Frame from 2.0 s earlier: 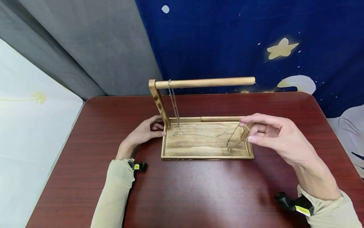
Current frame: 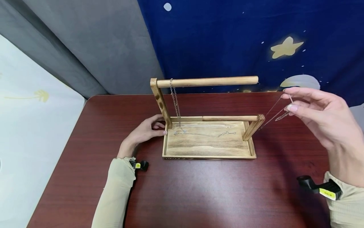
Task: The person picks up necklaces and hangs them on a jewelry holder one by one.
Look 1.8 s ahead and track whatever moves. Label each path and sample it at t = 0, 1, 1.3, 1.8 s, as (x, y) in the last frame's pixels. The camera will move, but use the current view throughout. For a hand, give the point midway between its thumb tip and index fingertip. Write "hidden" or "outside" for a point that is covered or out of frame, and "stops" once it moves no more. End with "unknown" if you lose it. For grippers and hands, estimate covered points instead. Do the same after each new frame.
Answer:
dark metal chain necklace: (279, 111) (260, 98) (261, 95) (252, 94)
right hand: (287, 100) (271, 87) (268, 84) (261, 79)

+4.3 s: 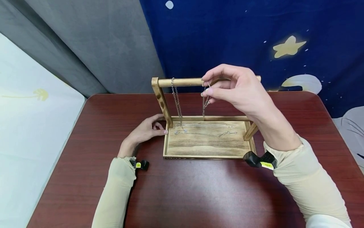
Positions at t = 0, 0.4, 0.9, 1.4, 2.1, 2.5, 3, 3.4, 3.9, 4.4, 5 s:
dark metal chain necklace: (206, 99) (197, 98) (191, 99) (190, 99) (188, 101) stops
right hand: (201, 86) (193, 87) (186, 90) (186, 95) (181, 99) (181, 100) (181, 104) (184, 106) (193, 106) (201, 105) (210, 111)

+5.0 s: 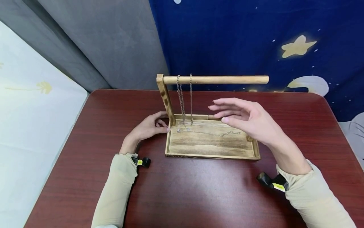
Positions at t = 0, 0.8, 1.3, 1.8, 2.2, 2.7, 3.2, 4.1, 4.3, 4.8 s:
right hand: (215, 111) (224, 122) (227, 128) (225, 132) (224, 132) (222, 133) (220, 134) (216, 134) stops

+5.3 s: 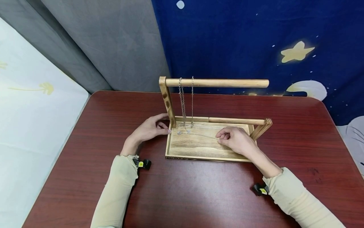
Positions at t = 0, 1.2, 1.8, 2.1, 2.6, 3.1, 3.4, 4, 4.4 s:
thin necklace with small pendant: (207, 137) (205, 138) (205, 139) (206, 139) (206, 139) (206, 140) (207, 141) (211, 143) (218, 141)

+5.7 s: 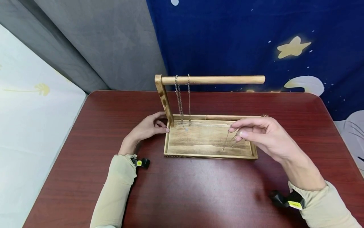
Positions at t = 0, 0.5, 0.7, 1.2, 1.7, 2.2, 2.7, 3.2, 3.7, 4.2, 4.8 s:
thin necklace with small pendant: (230, 139) (235, 137) (239, 136) (248, 133) (261, 131) (271, 129) (276, 125) (278, 118) (278, 111) (273, 104) (264, 96)
right hand: (233, 131) (240, 129) (244, 127) (254, 125) (268, 122) (279, 119) (287, 116) (290, 108) (287, 99) (284, 91) (276, 81)

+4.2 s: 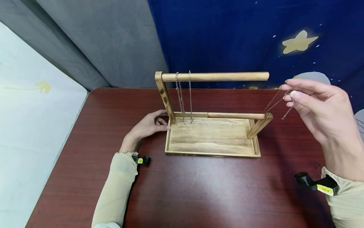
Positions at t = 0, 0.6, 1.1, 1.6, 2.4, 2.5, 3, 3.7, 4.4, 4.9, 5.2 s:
thin necklace with small pendant: (278, 101) (268, 94) (263, 89) (255, 91) (242, 90) (239, 90) (231, 91) (219, 94) (211, 97) (207, 98) (207, 98)
right hand: (289, 88) (281, 77) (276, 71) (266, 72) (251, 74) (249, 75) (236, 79) (223, 82) (212, 88) (206, 93) (205, 96)

